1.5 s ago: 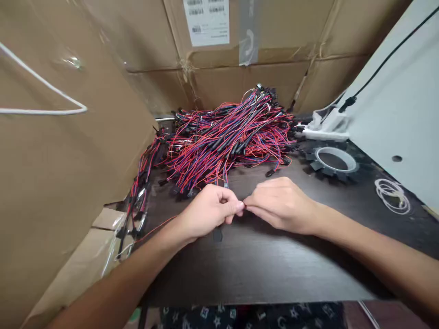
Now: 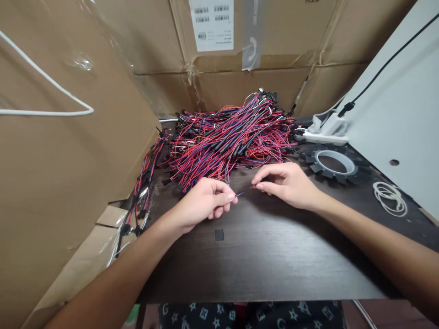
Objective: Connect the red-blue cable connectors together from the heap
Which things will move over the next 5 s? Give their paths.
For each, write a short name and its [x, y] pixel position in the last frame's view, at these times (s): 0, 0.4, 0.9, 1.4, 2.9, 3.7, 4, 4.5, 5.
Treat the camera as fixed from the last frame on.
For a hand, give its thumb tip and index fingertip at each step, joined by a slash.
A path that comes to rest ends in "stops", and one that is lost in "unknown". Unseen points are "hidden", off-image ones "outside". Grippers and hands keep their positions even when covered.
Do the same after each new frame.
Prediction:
red, blue and black cable harness: [241, 194] [242, 191] [243, 193] [244, 197] [243, 194] [244, 197] [243, 201] [248, 212] [247, 209]
left hand: [237, 196]/[237, 204] [241, 195]/[238, 202] [243, 198]/[237, 201] [241, 198]/[238, 205] [242, 197]/[239, 204] [244, 202]/[242, 208] [242, 204]/[237, 211] [248, 212]/[247, 221] [246, 210]/[245, 216]
right hand: [257, 185]/[254, 187] [257, 183]/[255, 184] [253, 189]/[252, 192] [251, 194]/[253, 199] [254, 197]/[249, 190] [256, 189]/[260, 198] [256, 200]/[260, 205] [257, 214]/[254, 221] [256, 211]/[253, 216]

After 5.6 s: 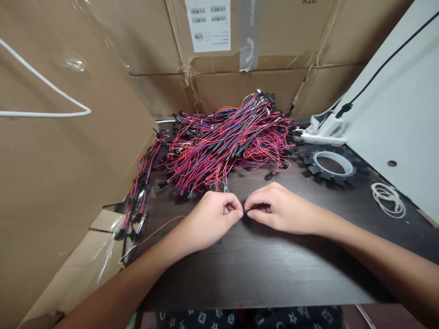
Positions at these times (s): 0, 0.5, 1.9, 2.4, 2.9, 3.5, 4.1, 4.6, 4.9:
red, blue and black cable harness: [244, 212] [244, 209] [242, 209] [243, 209] [242, 211] [244, 214] [244, 219] [246, 219] [248, 222]
left hand: [241, 213]/[242, 220] [242, 208]/[243, 216] [243, 208]/[242, 217] [242, 210]/[243, 215] [238, 211]/[239, 218] [238, 214]/[244, 220] [239, 217]/[242, 224] [244, 221]/[244, 224] [246, 222]/[245, 227]
right hand: [251, 213]/[247, 219] [245, 210]/[250, 219] [247, 207]/[248, 214] [248, 209]/[250, 216] [250, 211]/[244, 217] [252, 216]/[249, 221] [252, 223]/[250, 224] [254, 222]/[252, 224] [255, 225]/[254, 225]

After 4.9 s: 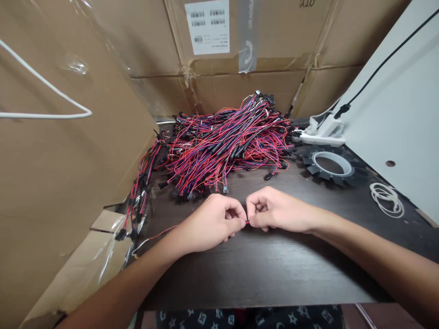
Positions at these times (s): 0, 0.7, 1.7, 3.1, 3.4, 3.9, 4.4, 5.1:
red, blue and black cable harness: [247, 222] [245, 220] [246, 217] [243, 212] [242, 211] [245, 211] [245, 215] [242, 209]
left hand: [245, 221]/[244, 227] [242, 220]/[241, 224] [243, 217]/[244, 221] [237, 214]/[238, 217] [235, 211]/[235, 216] [240, 211]/[242, 217] [238, 216]/[243, 221] [231, 215]/[236, 217]
right hand: [254, 225]/[253, 225] [255, 221]/[249, 222] [252, 219]/[250, 223] [253, 212]/[252, 215] [253, 213]/[251, 215] [254, 211]/[249, 218] [253, 214]/[253, 218] [254, 206]/[255, 210]

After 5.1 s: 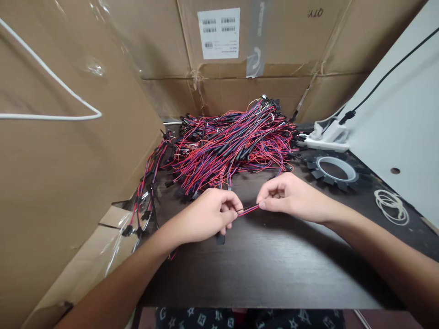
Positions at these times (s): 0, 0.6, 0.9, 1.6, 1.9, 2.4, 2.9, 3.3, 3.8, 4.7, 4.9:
red, blue and black cable harness: [247, 210] [249, 211] [248, 212] [251, 194] [252, 191] [251, 182] [253, 184] [255, 184] [253, 187] stops
left hand: [236, 215]/[241, 217] [246, 216]/[240, 216] [244, 220]/[237, 221] [234, 214]/[222, 216] [229, 207]/[217, 210] [226, 195]/[218, 195] [224, 192]/[223, 193] [227, 194]/[229, 202] [221, 192]/[225, 197] [224, 191]/[223, 199] [225, 190]/[228, 195]
right hand: [260, 207]/[260, 211] [258, 208]/[260, 213] [260, 209]/[262, 212] [276, 184]/[280, 187] [282, 178]/[287, 182] [285, 174]/[288, 178] [286, 176]/[289, 179] [284, 178]/[288, 181] [281, 183]/[286, 186] [278, 185]/[281, 188] [277, 187]/[281, 192]

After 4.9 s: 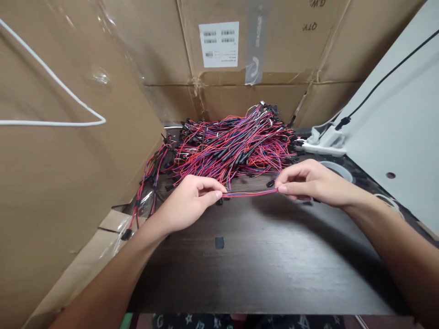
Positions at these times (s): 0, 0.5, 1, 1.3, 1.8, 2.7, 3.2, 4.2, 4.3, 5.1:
red, blue and black cable harness: [250, 194] [251, 188] [255, 199] [253, 207] [250, 210] [248, 205] [246, 209] [246, 206] [244, 206] [248, 210]
left hand: [224, 194]/[227, 199] [229, 191]/[229, 195] [242, 197]/[245, 202] [246, 208]/[250, 214] [247, 210]/[250, 216] [234, 208]/[236, 210] [235, 208]/[237, 212] [236, 206]/[242, 211] [238, 206]/[244, 212] [242, 210]/[241, 216]
right hand: [275, 191]/[279, 196] [274, 187]/[274, 191] [265, 198]/[267, 203] [258, 207]/[260, 213] [253, 211]/[252, 219] [260, 204]/[261, 212] [261, 204]/[260, 213] [256, 206]/[252, 215] [251, 206]/[252, 217] [256, 210]/[255, 216]

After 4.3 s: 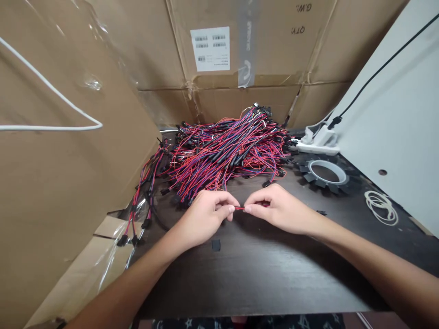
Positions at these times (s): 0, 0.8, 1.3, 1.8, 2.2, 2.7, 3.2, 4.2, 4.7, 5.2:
red, blue and black cable harness: [239, 208] [243, 212] [241, 210] [242, 210] [241, 211] [238, 220] [237, 222] [238, 217] [237, 208] [240, 209]
left hand: [233, 208]/[239, 214] [237, 212]/[236, 218] [229, 212]/[235, 217] [232, 211]/[237, 217] [233, 212]/[238, 218] [233, 231]/[245, 227] [228, 234]/[245, 226] [223, 226]/[234, 231] [220, 208]/[230, 212] [230, 220]/[227, 216]
right hand: [246, 208]/[247, 219] [250, 212]/[250, 218] [251, 209]/[251, 216] [254, 210]/[250, 216] [254, 212]/[246, 220] [248, 215]/[250, 223] [248, 219]/[251, 224] [248, 215]/[252, 221] [251, 207]/[254, 212] [254, 206]/[258, 212]

